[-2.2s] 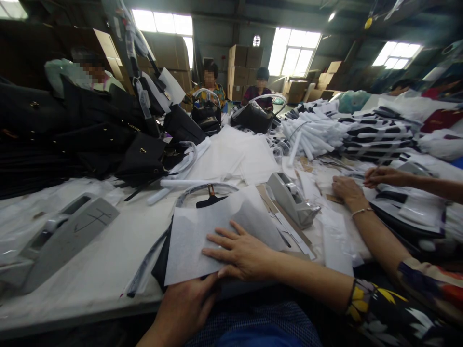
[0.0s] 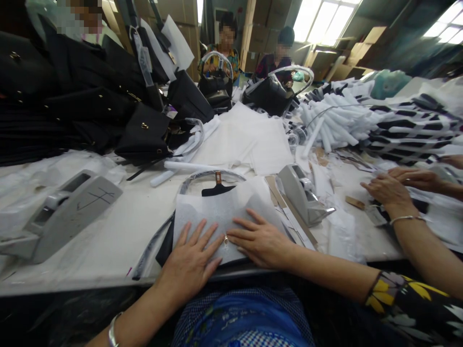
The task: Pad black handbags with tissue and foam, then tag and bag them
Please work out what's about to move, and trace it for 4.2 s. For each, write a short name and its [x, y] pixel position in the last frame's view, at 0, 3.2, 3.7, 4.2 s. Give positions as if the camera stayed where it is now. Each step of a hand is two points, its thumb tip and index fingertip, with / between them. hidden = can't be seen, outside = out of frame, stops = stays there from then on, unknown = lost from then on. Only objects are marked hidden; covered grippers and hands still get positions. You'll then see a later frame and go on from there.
black handbag: [219, 222] [223, 210] [222, 214] [219, 217]
white tissue sheet: [224, 220] [228, 208] [226, 210] [227, 216]
right hand: [243, 252]/[227, 239] [237, 205]/[232, 203] [234, 205]/[228, 200] [235, 206]/[226, 195]

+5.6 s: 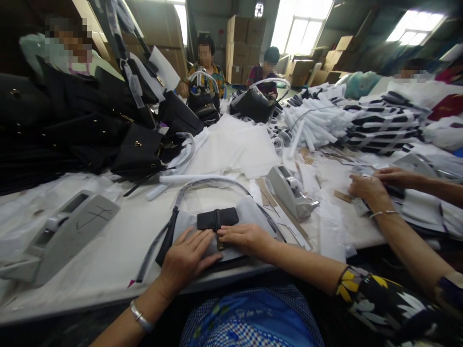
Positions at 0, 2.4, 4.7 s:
white tissue sheet: [221, 246] [189, 226] [189, 226]
flat white foam pad: hidden [314, 148] [222, 239]
right hand: [229, 244]/[219, 241] [319, 171]/[312, 169] [354, 154]/[349, 142]

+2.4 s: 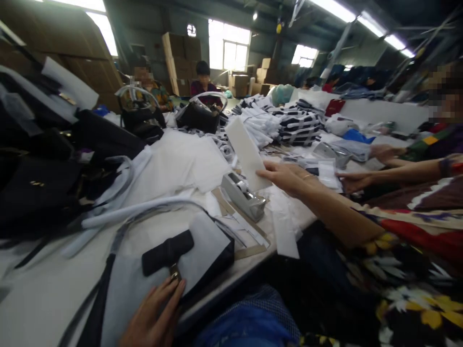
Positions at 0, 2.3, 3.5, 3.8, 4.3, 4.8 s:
flat white foam pad: [247, 154] [175, 276] [167, 285] [165, 286] [178, 273] [174, 275]
flat white foam pad: hidden [226, 148] [191, 174] stops
white foam tube: [134, 210] [134, 210] [134, 210] [134, 210] [139, 211] [125, 223]
right hand: [255, 174]/[250, 173] [265, 159]/[260, 149] [207, 272]/[186, 273] [188, 269]/[183, 269] [158, 206]/[161, 200] [181, 204]/[173, 196]

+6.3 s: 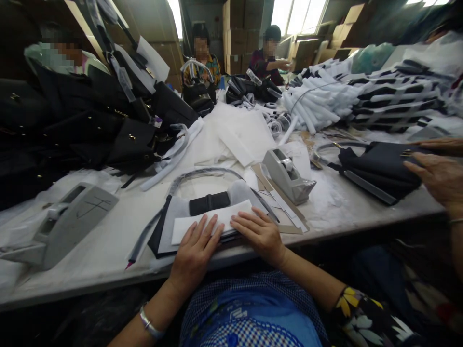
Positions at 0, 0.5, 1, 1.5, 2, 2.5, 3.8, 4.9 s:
black handbag: [210, 218] [210, 220] [210, 219] [204, 220] [193, 220] [189, 213] [186, 206] [180, 196]
white tissue sheet: [179, 210] [179, 210] [179, 210] [176, 212] [167, 211] [160, 211] [156, 211] hidden
flat white foam pad: [212, 221] [214, 221] [213, 221] [208, 221] [194, 217] [181, 207] [181, 193] hidden
white foam tube: [213, 244] [209, 249] [206, 253] [175, 264] [170, 260] [188, 228] [189, 211] [178, 204]
left hand: [215, 241]/[223, 226] [221, 242]/[222, 226] [219, 240]/[226, 225] [214, 237]/[226, 220] [204, 232]/[214, 216] [196, 222]/[195, 204] [192, 213]/[184, 194] [180, 207]/[163, 186]
right hand: [243, 229]/[232, 223] [243, 236]/[231, 224] [257, 246]/[249, 238] [245, 248]/[252, 242] [233, 238]/[231, 219] [243, 212]/[237, 204] [241, 251]/[235, 252] [236, 177]/[233, 172]

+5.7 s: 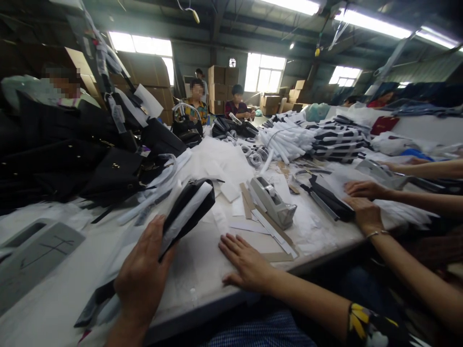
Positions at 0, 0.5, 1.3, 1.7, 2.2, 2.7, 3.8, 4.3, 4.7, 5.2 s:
black handbag: [170, 231] [185, 250] [189, 257] [191, 256] [191, 252] stops
white tissue sheet: [134, 241] [152, 244] [159, 242] stops
flat white foam pad: hidden [185, 247] [196, 260] [197, 260] [195, 255] [197, 251] [192, 259] stops
white foam tube: [165, 241] [162, 303] [172, 309] [169, 313] [171, 301] [176, 299] [173, 299] [171, 298] [169, 300] [176, 299]
clear plastic strip: [230, 265] [237, 294] [228, 279] [212, 205] [236, 266] [242, 285] [239, 274] [241, 274] [239, 276] [244, 292]
left hand: [173, 240]/[161, 217] [190, 267]/[205, 249] [199, 286]/[216, 267] [200, 287]/[216, 266] [199, 277]/[215, 259] [213, 276]/[216, 257] [213, 270]/[228, 252] stops
right hand: [220, 278]/[216, 241] [235, 282]/[220, 272] [208, 204]/[211, 203] [206, 201]/[208, 197] [244, 261]/[228, 265] [244, 272]/[229, 272] [209, 235]/[202, 220] [213, 227]/[218, 229] [226, 244]/[217, 236] [235, 263]/[224, 242]

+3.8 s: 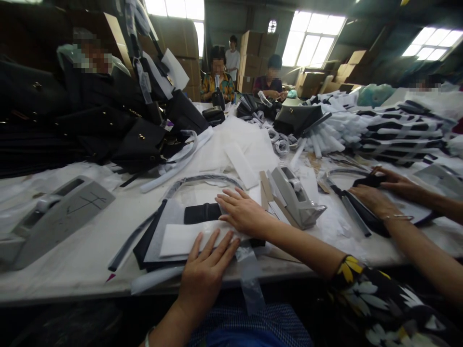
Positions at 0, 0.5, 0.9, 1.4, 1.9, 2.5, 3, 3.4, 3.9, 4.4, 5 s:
white foam tube: [181, 272] [179, 270] [178, 272] [183, 272] [190, 273] [189, 275] [190, 272] [188, 271] stops
clear plastic strip: [247, 265] [249, 264] [247, 267] [250, 283] [252, 286] [250, 282] [260, 289] [240, 232] [239, 228] stops
left hand: [221, 255]/[239, 241] [219, 257]/[238, 241] [221, 257]/[238, 242] [220, 256]/[237, 240] [235, 252]/[238, 240] [236, 251]/[238, 239] [237, 250]/[240, 240] [234, 250]/[237, 240] [229, 250]/[238, 236] stops
right hand: [222, 219]/[217, 203] [226, 211]/[231, 215] [237, 232]/[230, 222] [245, 253]/[236, 230] [246, 246]/[238, 233] [255, 296]/[244, 291] [274, 297]/[253, 297] [236, 223]/[234, 222] [230, 218]/[232, 207] [282, 193]/[280, 191] [306, 184]/[304, 194]

